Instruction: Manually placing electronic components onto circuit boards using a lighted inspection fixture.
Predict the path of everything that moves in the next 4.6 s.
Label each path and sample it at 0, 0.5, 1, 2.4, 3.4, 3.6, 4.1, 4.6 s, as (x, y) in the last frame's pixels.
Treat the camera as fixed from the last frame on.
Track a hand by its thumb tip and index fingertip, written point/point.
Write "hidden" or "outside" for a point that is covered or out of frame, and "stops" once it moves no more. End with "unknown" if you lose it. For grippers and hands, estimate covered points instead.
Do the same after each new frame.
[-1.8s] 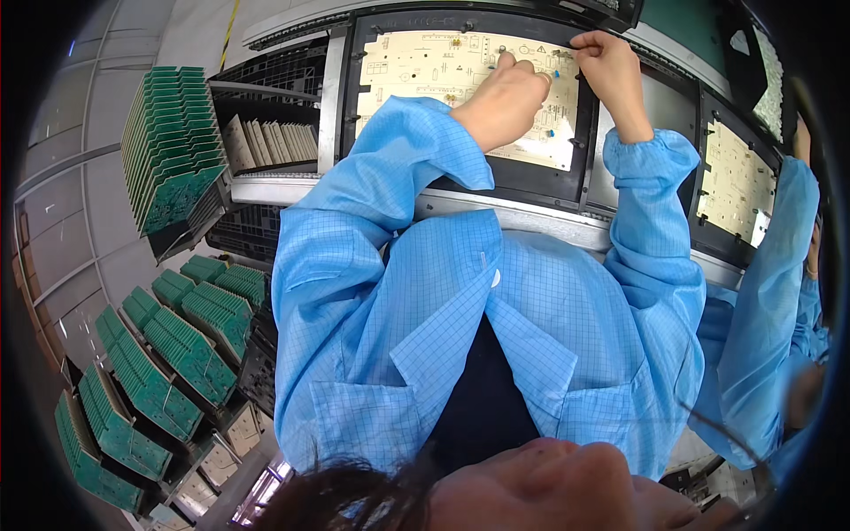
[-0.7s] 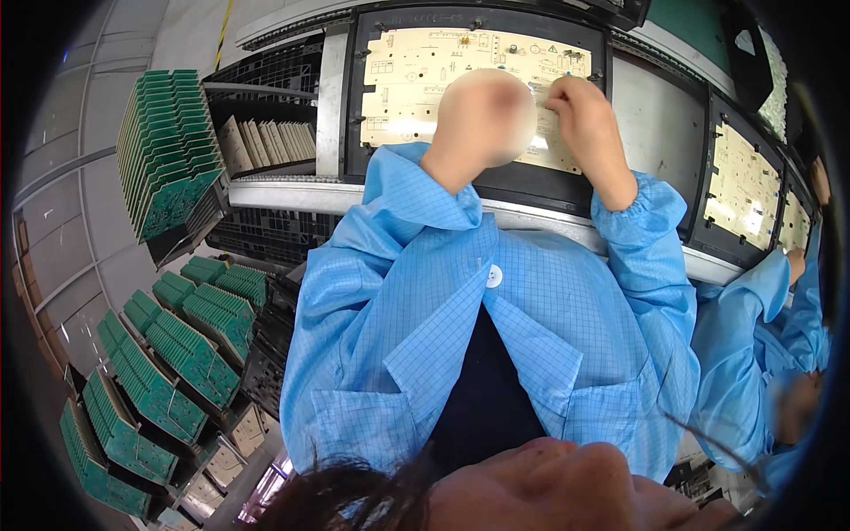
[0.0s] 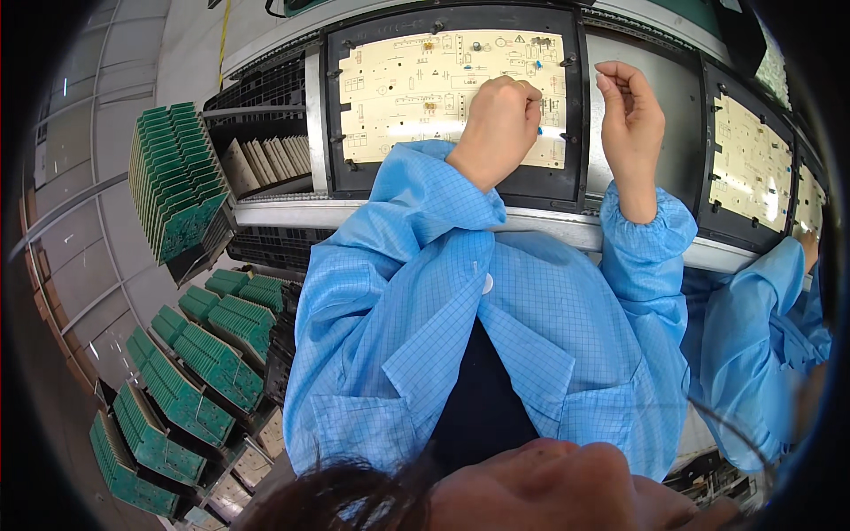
left hand: (532, 107)/(538, 105) (489, 76)/(489, 70) (504, 84)/(502, 82) (540, 96)/(542, 90) (535, 117)/(546, 106) (529, 114)/(541, 105) (557, 114)/(557, 101) (525, 108)/(529, 104)
right hand: (603, 76)/(599, 67) (567, 96)/(566, 91) (570, 100)/(576, 93) (603, 76)/(601, 65) (597, 91)/(598, 85) (600, 93)/(600, 90) (599, 99)/(597, 96) (569, 111)/(568, 106)

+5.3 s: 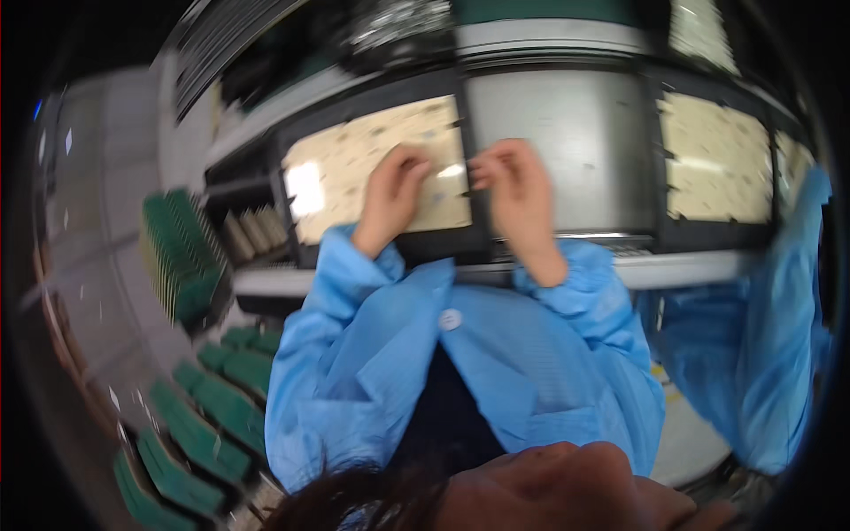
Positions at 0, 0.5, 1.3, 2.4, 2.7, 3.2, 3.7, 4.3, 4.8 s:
left hand: (424, 167)/(426, 165) (393, 171)/(392, 170) (415, 174)/(407, 170) (363, 156)/(390, 156) (338, 147)/(367, 146) (352, 146)/(381, 147) (341, 136)/(368, 132) outside (355, 23)/(366, 16)
right hand: (490, 156)/(485, 155) (497, 142)/(486, 137) (447, 104)/(447, 94) (387, 206)/(355, 189) (430, 134)/(407, 117) (432, 186)/(428, 179) (503, 118)/(494, 109) (538, 102)/(534, 86) (491, 112)/(497, 97)

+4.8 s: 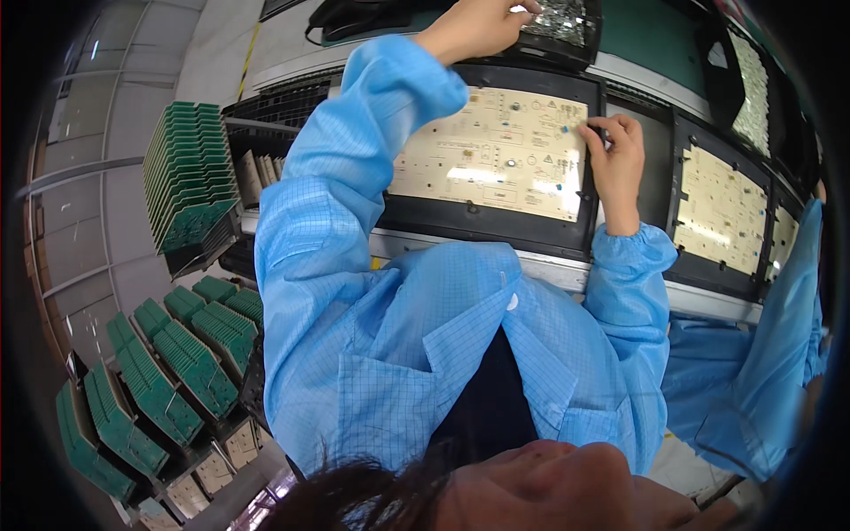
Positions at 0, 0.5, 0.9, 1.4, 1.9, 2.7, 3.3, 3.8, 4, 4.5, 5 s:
cream circuit board: (487, 150) (487, 150) (487, 150) (487, 150) (487, 150) (487, 150) (500, 150) (505, 145) (507, 142) (625, 119) outside
left hand: (526, 18)/(531, 16) (407, 82)/(398, 68) (414, 94)/(407, 73) (398, 109)/(389, 76) (397, 151)/(389, 122) (395, 206)/(395, 190) (405, 204)/(401, 183) (398, 200)/(400, 180) (394, 198)/(399, 181) (381, 184)/(384, 167) (382, 181)/(385, 165)
right hand: (587, 129)/(595, 119) (604, 137)/(604, 124) (610, 126)/(610, 112) (480, 81)/(482, 69) (498, 201)/(490, 185) (604, 184)/(608, 176) (602, 198)/(603, 178) (600, 193)/(609, 172) (599, 198)/(613, 172) (707, 226)/(715, 199) (732, 61)/(749, 69)

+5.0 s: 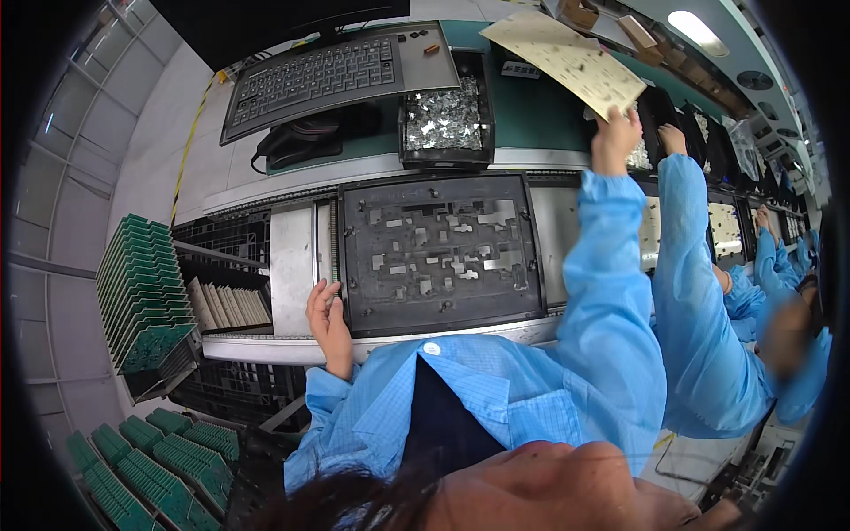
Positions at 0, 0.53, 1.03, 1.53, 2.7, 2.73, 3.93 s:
cream circuit board: (568, 60) (529, 45) (506, 45) (478, 37) (469, 88) stops
cream circuit board: hidden hidden hidden hidden (135, 369) (141, 362) (409, 243)
left hand: (337, 300)/(337, 285) (336, 301)/(337, 286) (330, 308)/(328, 292) (196, 339)/(173, 369) (170, 403)/(152, 407) (172, 400)/(154, 404) (324, 223)/(316, 202)
right hand: (609, 103)/(625, 101) (553, 68)/(572, 69) (502, 76)/(503, 69) (532, 63)/(526, 62) (540, 231)/(541, 216) (536, 233)/(535, 218) (493, 196)/(491, 174)

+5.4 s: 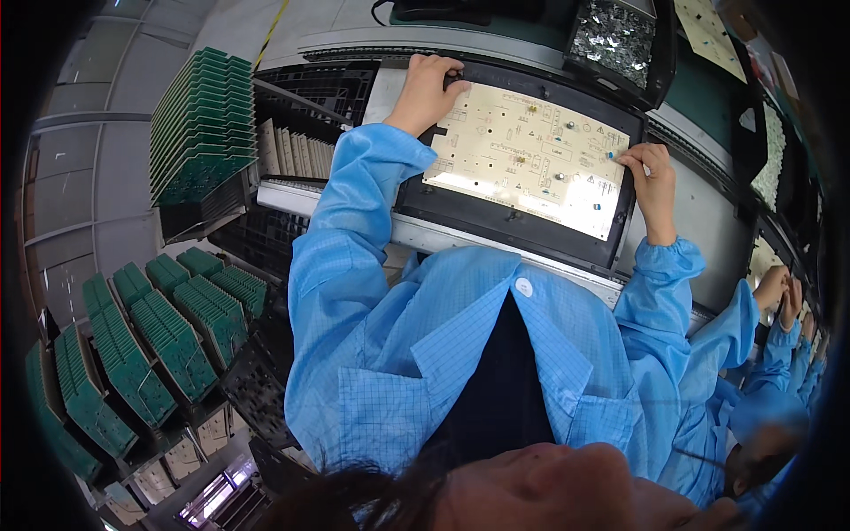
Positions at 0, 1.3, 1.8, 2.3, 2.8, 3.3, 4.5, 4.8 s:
black board carrier fixture: (525, 162) (525, 162) (525, 162) (535, 167) (531, 166) (533, 164) (546, 168) (546, 168)
left hand: (462, 85)/(461, 70) (446, 105)/(454, 95) (451, 106)/(454, 100) (432, 171)/(438, 150) (437, 164)/(442, 154) (429, 194)/(437, 187) (611, 41)/(611, 41) (604, 45)/(610, 44)
right hand: (627, 156)/(628, 153) (637, 152)/(628, 131) (646, 208)/(647, 193) (629, 222)/(630, 213) (529, 228)/(535, 213) (563, 203)/(567, 200) (635, 215)/(621, 212) (634, 216)/(617, 215)

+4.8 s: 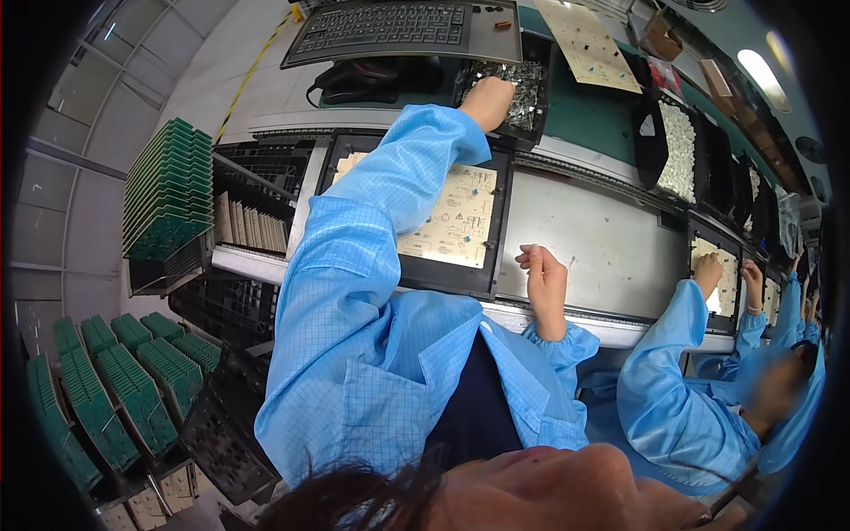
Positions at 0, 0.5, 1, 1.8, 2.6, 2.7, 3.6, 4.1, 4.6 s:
handful of small metal components: hidden (469, 190) (454, 195) (429, 204) hidden hidden hidden hidden hidden
left hand: (499, 100)/(506, 98) (478, 182)/(481, 177) (455, 185)/(458, 185) (419, 202)/(427, 201) (447, 161)/(445, 162) (457, 166)/(452, 167) (461, 172)/(451, 174) (467, 172)/(457, 175) (552, 289)/(523, 291)
right hand: (535, 247)/(522, 250) (544, 244)/(529, 248) (488, 217)/(488, 209) (493, 199)/(494, 194) (540, 183)/(540, 183) (544, 183)/(543, 184) (550, 184)/(548, 183) (544, 181)/(540, 172) (534, 189)/(534, 186)

